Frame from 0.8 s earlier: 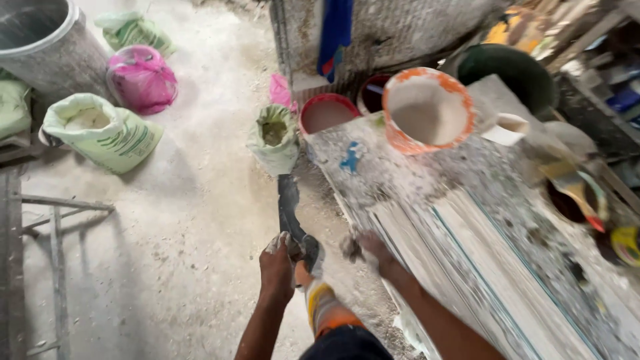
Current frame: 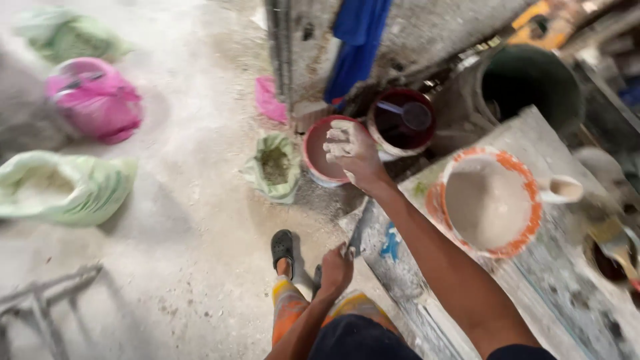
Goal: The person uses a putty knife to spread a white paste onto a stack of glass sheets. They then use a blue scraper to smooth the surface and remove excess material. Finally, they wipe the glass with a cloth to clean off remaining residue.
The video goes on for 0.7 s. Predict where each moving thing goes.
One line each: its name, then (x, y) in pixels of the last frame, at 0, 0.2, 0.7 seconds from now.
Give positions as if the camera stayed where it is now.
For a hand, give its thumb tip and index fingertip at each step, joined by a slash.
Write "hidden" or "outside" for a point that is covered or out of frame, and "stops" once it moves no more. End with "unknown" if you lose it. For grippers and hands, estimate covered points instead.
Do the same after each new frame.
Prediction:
dark flat scraper blade: (359, 228) (367, 226) (375, 208)
left hand: (351, 250)/(345, 243) (353, 246)/(345, 232) (413, 217)/(398, 197)
right hand: (333, 155)/(334, 128) (411, 199)/(412, 174) (518, 245)/(491, 233)

